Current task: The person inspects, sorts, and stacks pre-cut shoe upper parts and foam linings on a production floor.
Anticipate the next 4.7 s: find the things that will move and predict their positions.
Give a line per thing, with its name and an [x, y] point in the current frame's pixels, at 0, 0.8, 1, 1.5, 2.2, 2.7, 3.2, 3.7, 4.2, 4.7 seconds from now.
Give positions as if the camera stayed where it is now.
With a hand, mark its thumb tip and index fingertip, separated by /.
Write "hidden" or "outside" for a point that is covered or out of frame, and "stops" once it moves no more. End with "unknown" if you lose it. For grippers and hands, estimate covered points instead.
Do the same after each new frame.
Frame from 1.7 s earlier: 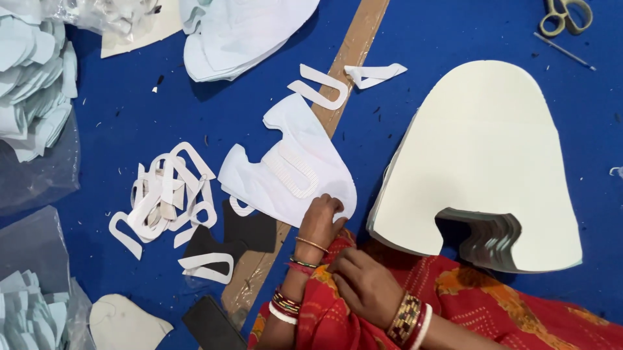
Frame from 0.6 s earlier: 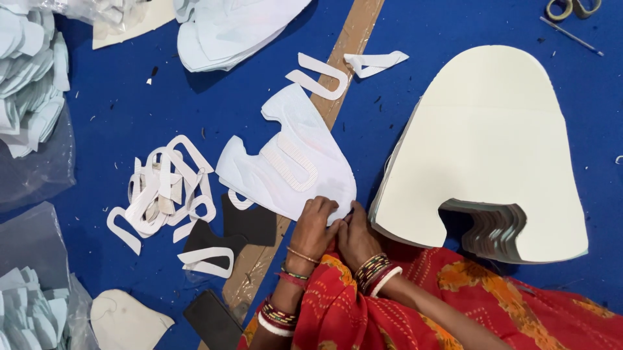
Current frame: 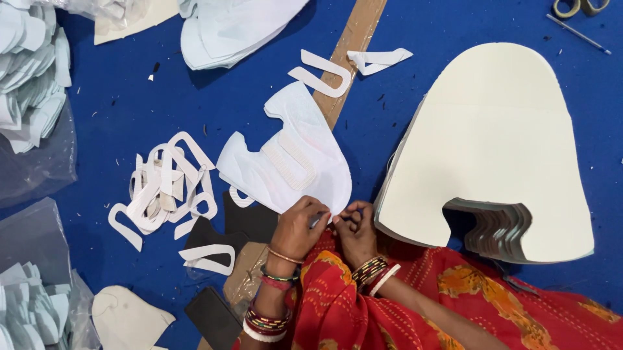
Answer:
white and mint printed shoe upper: [293, 160] [290, 162] [296, 158] [296, 155] [184, 119] outside [256, 45] [478, 135] [583, 117] [498, 154]
left hand: [327, 215]/[326, 210] [310, 196]/[304, 197] [324, 201]/[314, 194] [272, 162]/[268, 158] [69, 37]/[63, 26] outside outside unknown
right hand: [337, 218]/[350, 208] [336, 228]/[340, 213] [336, 231]/[333, 209] [328, 245]/[320, 212] [333, 248]/[329, 216] [331, 245]/[329, 221] [331, 256]/[325, 248] [591, 199]/[609, 152] outside [573, 189]/[585, 163]

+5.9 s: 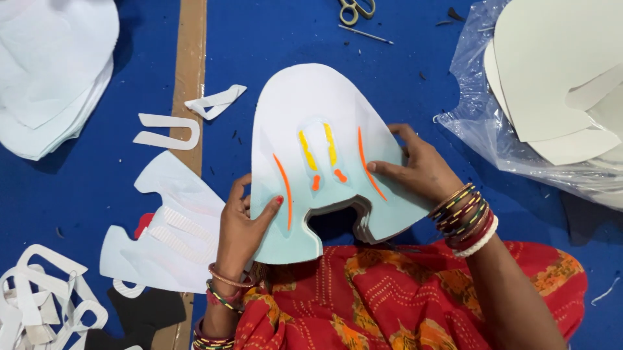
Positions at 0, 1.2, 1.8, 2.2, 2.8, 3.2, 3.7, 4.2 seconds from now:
left hand: [281, 201]/[262, 176] [279, 197]/[259, 175] [281, 206]/[248, 165] [290, 232]/[278, 210] [284, 227]/[274, 213] [291, 226]/[278, 215] [283, 216]/[263, 210] [315, 194]/[292, 155]
right hand: [367, 167]/[384, 131] [391, 192]/[407, 177] [312, 163]/[313, 124] [313, 160]/[317, 120] [316, 157]/[336, 110] [316, 158]/[336, 110] [318, 156]/[336, 108] [339, 135]/[362, 94]

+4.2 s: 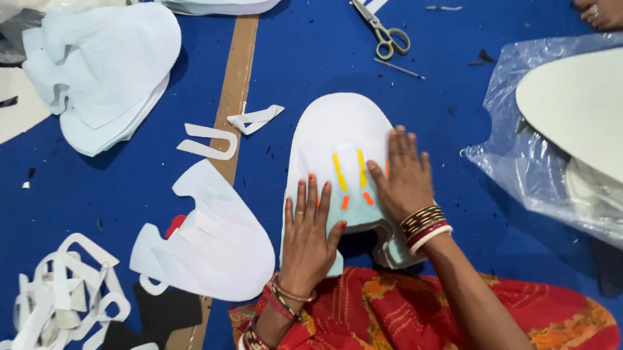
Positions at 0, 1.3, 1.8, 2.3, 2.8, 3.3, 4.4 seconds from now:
cream foam lining piece: [579, 107] [579, 107] outside [530, 146] [478, 175] stops
clear plastic bag of foam linings: [569, 170] [569, 170] [569, 170] [569, 170] outside outside outside
left hand: [345, 223]/[326, 184] [359, 252]/[347, 198] [358, 247]/[348, 201] [362, 239]/[354, 196] stops
right hand: [371, 167]/[396, 131] [288, 111]/[289, 83] [583, 159]/[590, 123] [513, 214]/[504, 183] [558, 206]/[557, 199] [602, 198]/[618, 181] outside

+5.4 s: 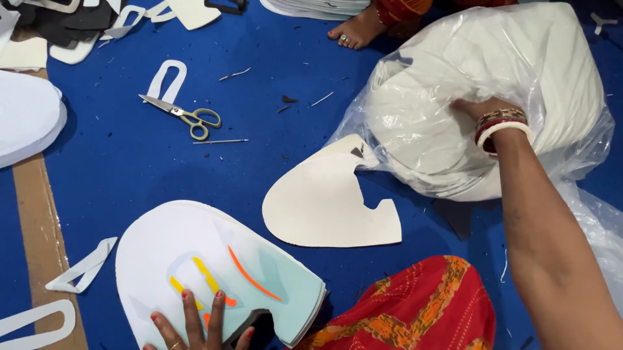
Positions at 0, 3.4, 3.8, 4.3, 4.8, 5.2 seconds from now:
clear plastic bag of foam linings: [482, 102] [495, 112] [505, 105] [525, 139] stops
thick stack of cream foam linings: hidden [460, 135] [442, 122] [429, 200] [351, 90] [334, 99]
right hand: [452, 101]/[481, 110] [494, 108]/[516, 84] [478, 124]/[476, 123] [513, 250]/[451, 218] [372, 137]/[352, 133] [329, 192]/[332, 190]

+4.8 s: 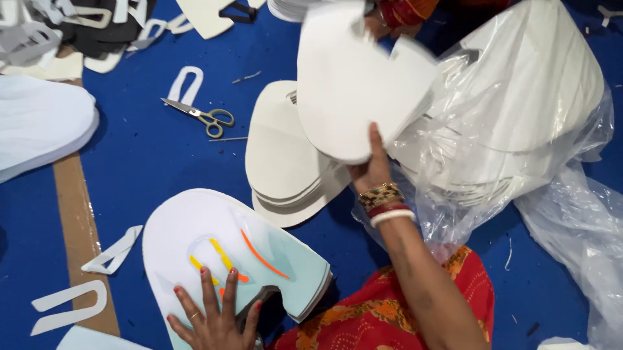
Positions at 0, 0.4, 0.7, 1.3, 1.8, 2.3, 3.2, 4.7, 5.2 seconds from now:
white and mint printed shoe upper: [97, 341] [97, 341] [97, 341] [97, 341] [97, 341] [97, 341] outside hidden hidden
thick stack of cream foam linings: [358, 86] [343, 96] [343, 96] [343, 96] [343, 96] [343, 96] hidden hidden hidden
cream foam lining piece: [280, 143] [280, 143] [280, 143] [279, 138] [196, 200] [216, 263] [222, 253] stops
left hand: [259, 304]/[234, 272] [258, 301]/[233, 269] [259, 302]/[230, 267] [205, 322]/[205, 286] [219, 311]/[199, 282] [178, 299]/[151, 287] outside outside outside
right hand: [376, 129]/[359, 127] [336, 184]/[341, 183] [291, 208]/[285, 185] [287, 156]/[293, 157] [240, 287]/[251, 238] [259, 248]/[269, 227] [230, 308]/[227, 291] outside outside

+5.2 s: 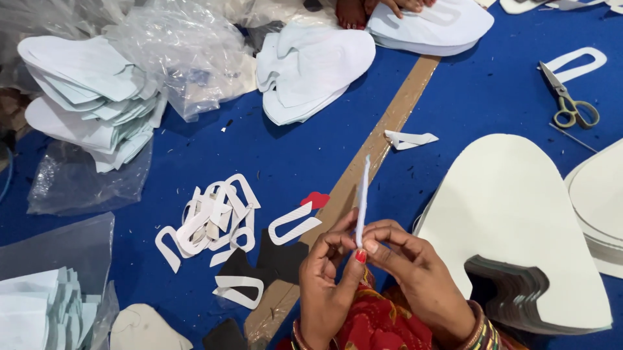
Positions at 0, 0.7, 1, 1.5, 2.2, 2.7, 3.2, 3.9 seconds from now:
white and mint printed shoe upper: [362, 209] [367, 213] [366, 224] [356, 225] [361, 225] [362, 235] [361, 233] [350, 217]
left hand: [359, 253]/[356, 246] [362, 249]/[356, 244] [352, 247]/[357, 245] [361, 252]/[350, 247] [361, 256]/[353, 248] [341, 244]/[343, 242] [341, 237]/[345, 236] [306, 219]/[309, 214]
right hand: [372, 245]/[358, 244] [372, 242]/[362, 244] [366, 246]/[358, 245] [366, 248]/[362, 245] [367, 250]/[362, 247] [381, 240]/[370, 241] [383, 241]/[373, 245] [377, 209]/[375, 216]

